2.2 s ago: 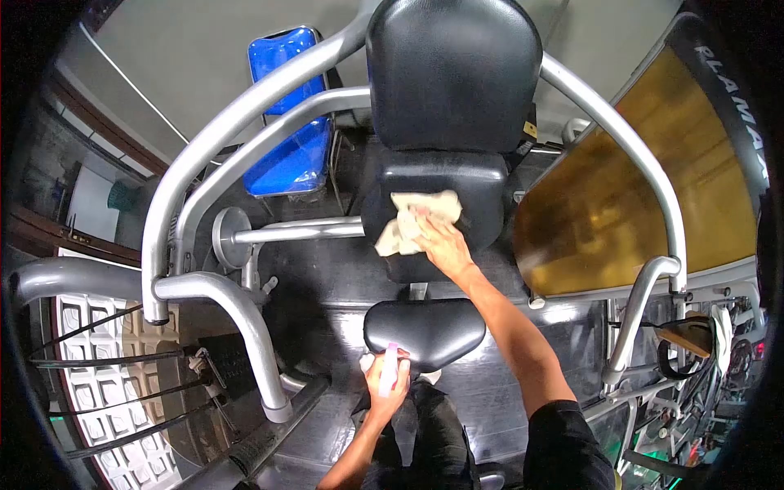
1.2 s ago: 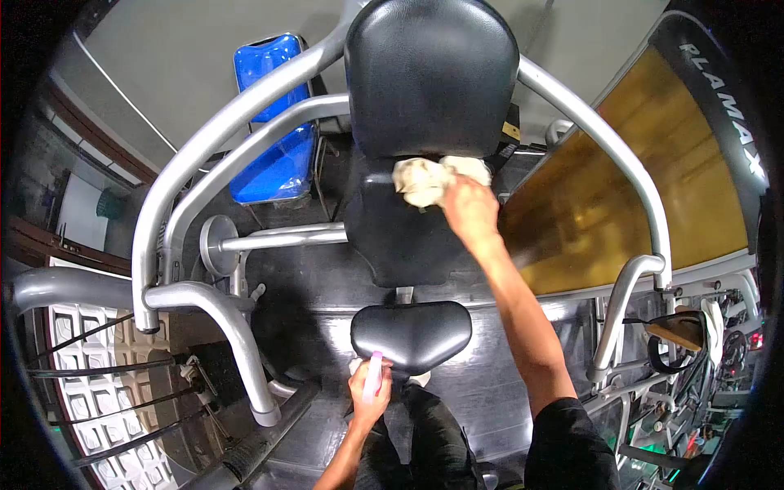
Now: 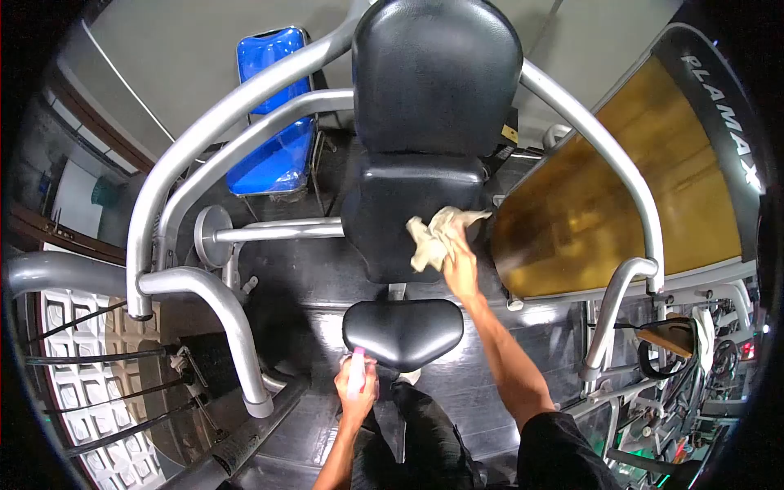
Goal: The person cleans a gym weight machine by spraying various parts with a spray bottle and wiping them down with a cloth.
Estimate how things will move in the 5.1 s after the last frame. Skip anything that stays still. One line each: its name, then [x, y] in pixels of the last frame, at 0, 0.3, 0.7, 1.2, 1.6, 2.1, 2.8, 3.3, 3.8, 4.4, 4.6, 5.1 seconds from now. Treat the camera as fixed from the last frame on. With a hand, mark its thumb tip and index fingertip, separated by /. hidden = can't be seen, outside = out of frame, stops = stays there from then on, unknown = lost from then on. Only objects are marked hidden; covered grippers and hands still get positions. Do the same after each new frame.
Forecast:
beige cleaning cloth: [440, 235] [430, 266] [425, 273] [458, 170] [442, 251] [446, 187] [499, 166] [488, 200] [476, 219] [483, 228] [459, 261] [467, 213]
small pink spray bottle: [356, 371] [387, 349] [403, 346] [385, 356] [384, 357] [378, 358] [383, 365] [391, 374] [390, 375] [388, 372] [383, 373] [373, 368]
left hand: [371, 363]/[370, 362] [400, 349]/[393, 348] [418, 347]/[409, 343] [402, 355]/[396, 353] [401, 354]/[395, 353] [394, 357]/[388, 355] [400, 365]/[393, 362] [405, 373]/[401, 372] [407, 374]/[401, 372] [403, 369]/[398, 368] [398, 370]/[393, 368] [388, 365]/[384, 363]
right hand: [448, 252]/[443, 233] [445, 268]/[425, 258] [446, 270]/[423, 262] [464, 193]/[468, 171] [452, 267]/[447, 251] [441, 213]/[440, 192] [488, 188]/[492, 162] [484, 206]/[484, 192] [483, 230]/[481, 213] [481, 235]/[489, 220] [459, 257]/[462, 251] [462, 222]/[469, 200]

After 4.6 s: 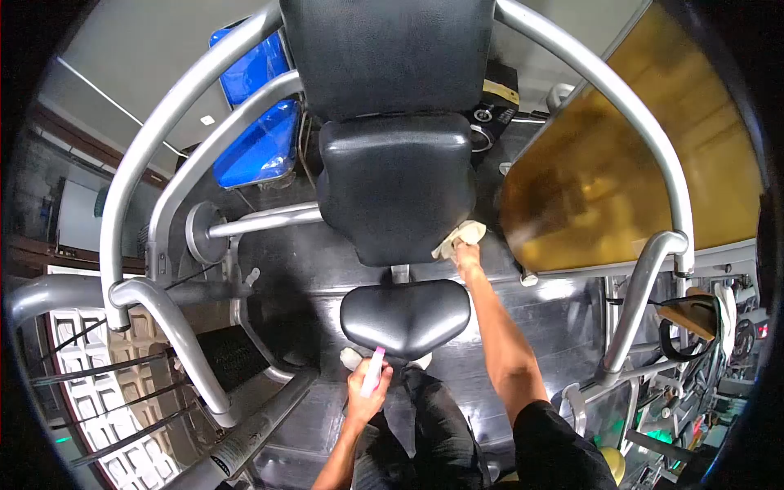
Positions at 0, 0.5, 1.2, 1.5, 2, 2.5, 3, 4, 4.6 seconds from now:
beige cleaning cloth: [461, 238] [459, 181] [468, 181] [358, 151] [349, 232] [327, 151] [321, 196] [344, 251] [366, 250]
small pink spray bottle: [372, 371] [362, 365] [323, 367] [331, 368] [313, 365] [306, 362] [302, 360] [335, 360] [330, 367]
left hand: [390, 367]/[384, 365] [378, 362]/[374, 360] [338, 364]/[335, 363] [346, 366]/[342, 364] [326, 362]/[324, 364] [316, 359]/[313, 360] [312, 355]/[310, 358] [348, 355]/[345, 355] [344, 363]/[341, 363]
right hand: [460, 232]/[464, 225] [454, 193]/[459, 167] [449, 198]/[468, 177] [361, 188]/[347, 174] [377, 240]/[361, 218] [315, 173]/[321, 166] [313, 210]/[316, 204] [362, 256]/[343, 243] [362, 268]/[349, 253]

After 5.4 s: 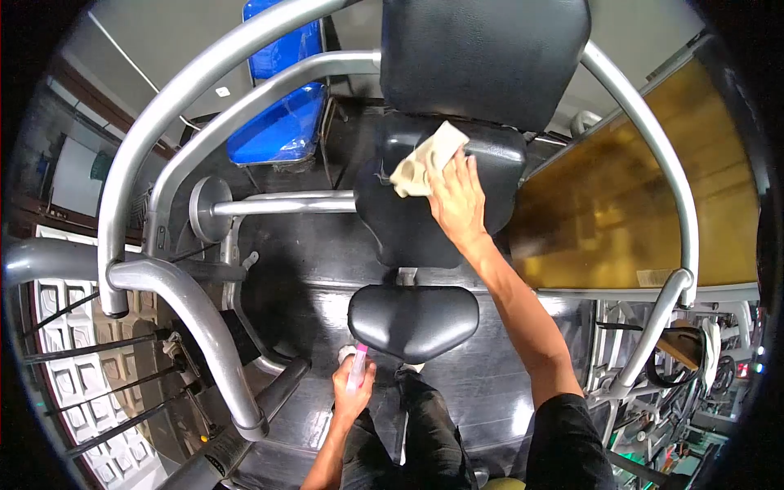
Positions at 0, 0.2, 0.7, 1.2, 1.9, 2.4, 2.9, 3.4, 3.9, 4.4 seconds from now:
beige cleaning cloth: [428, 160] [436, 248] [455, 156] [436, 272] [515, 210] [507, 225] [469, 250] [462, 235] [463, 251] [410, 287]
small pink spray bottle: [356, 366] [362, 369] [366, 368] [360, 374] [408, 360] [393, 360] [390, 361] [384, 360] [351, 371] [344, 367]
left hand: [372, 363]/[369, 364] [378, 367]/[375, 366] [380, 363]/[376, 364] [376, 370]/[372, 369] [424, 357]/[419, 357] [411, 355]/[406, 353] [408, 355]/[403, 353] [401, 356]/[396, 354] [367, 370]/[362, 368] [359, 368]/[355, 365]
right hand: [429, 193]/[430, 165] [449, 265]/[442, 251] [457, 182]/[455, 163] [452, 285]/[443, 273] [509, 221]/[514, 208] [509, 225]/[506, 218] [468, 246]/[466, 239] [457, 252]/[457, 237] [443, 262]/[443, 257] [408, 291]/[404, 279]

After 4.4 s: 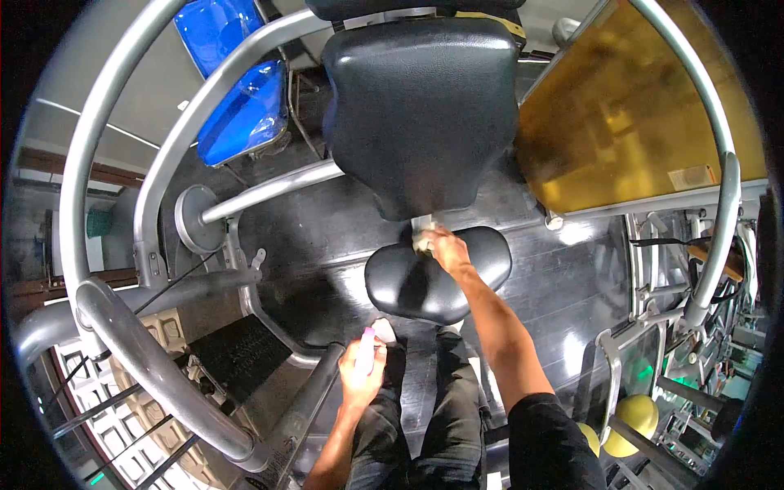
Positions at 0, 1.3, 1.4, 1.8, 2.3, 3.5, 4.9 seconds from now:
beige cleaning cloth: [425, 239] [418, 206] [427, 212] [468, 221] [466, 240] [506, 319] [465, 250]
small pink spray bottle: [365, 352] [400, 345] [403, 344] [417, 345] [418, 339] [435, 336] [388, 359]
left hand: [383, 349]/[377, 346] [419, 339]/[414, 338] [420, 339]/[414, 337] [435, 341]/[430, 339] [437, 336]/[431, 333] [445, 338]/[439, 336] [400, 354]/[397, 355]
right hand: [423, 244]/[416, 232] [434, 219]/[422, 212] [439, 225]/[427, 219] [482, 227]/[473, 212] [474, 241]/[471, 240] [508, 321]/[503, 322] [468, 270]/[466, 260]

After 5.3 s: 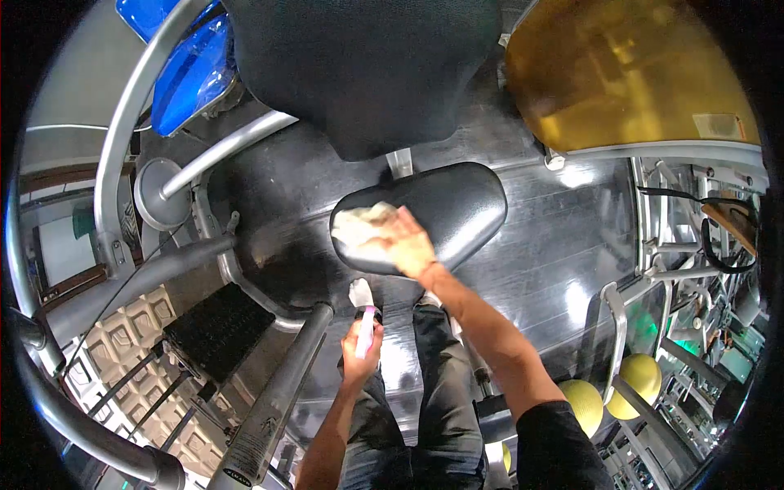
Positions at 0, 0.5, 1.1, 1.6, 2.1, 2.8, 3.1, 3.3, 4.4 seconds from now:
beige cleaning cloth: [364, 228] [343, 216] [368, 251] [502, 198] [448, 235] [372, 210] [337, 220] [338, 252] [398, 263]
small pink spray bottle: [365, 331] [374, 343] [372, 342] [377, 341] [372, 337] [360, 347] [342, 349] [337, 345] [372, 332]
left hand: [379, 328]/[375, 327] [386, 338]/[385, 341] [385, 338]/[382, 338] [391, 336]/[386, 336] [385, 333]/[381, 331] [376, 341]/[373, 341] [357, 344]/[354, 343] [352, 339]/[349, 338] [383, 326]/[379, 326]
right hand: [382, 242]/[375, 235] [356, 230]/[345, 217] [379, 271]/[371, 260] [504, 209]/[501, 198] [467, 259]/[456, 241] [382, 224]/[380, 209] [340, 240]/[329, 233] [357, 267]/[348, 266] [414, 278]/[403, 269]

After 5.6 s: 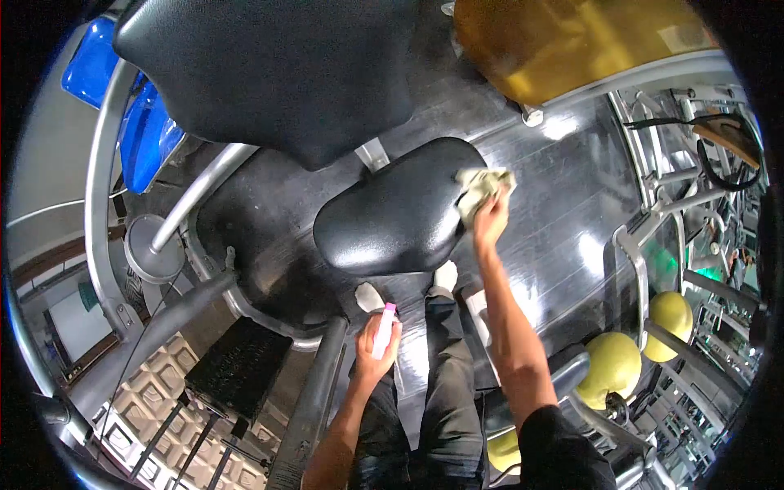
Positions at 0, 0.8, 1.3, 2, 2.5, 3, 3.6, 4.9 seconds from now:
beige cleaning cloth: [483, 191] [478, 215] [370, 246] [427, 269] [485, 212] [481, 223] [442, 210] [447, 134]
small pink spray bottle: [383, 331] [390, 340] [365, 342] [358, 356] [383, 343] [390, 331] [392, 327] [356, 326]
left hand: [399, 324]/[395, 322] [402, 335]/[398, 332] [381, 335]/[376, 333] [370, 345]/[366, 346] [397, 334]/[393, 334] [405, 321]/[400, 320] [407, 316]/[402, 316] [371, 316]/[367, 317]
right hand: [492, 196]/[498, 182] [465, 231]/[478, 215] [382, 284]/[361, 265] [454, 284]/[441, 276] [485, 218]/[485, 219] [490, 217]/[483, 219] [480, 223]/[461, 204] [439, 138]/[445, 133]

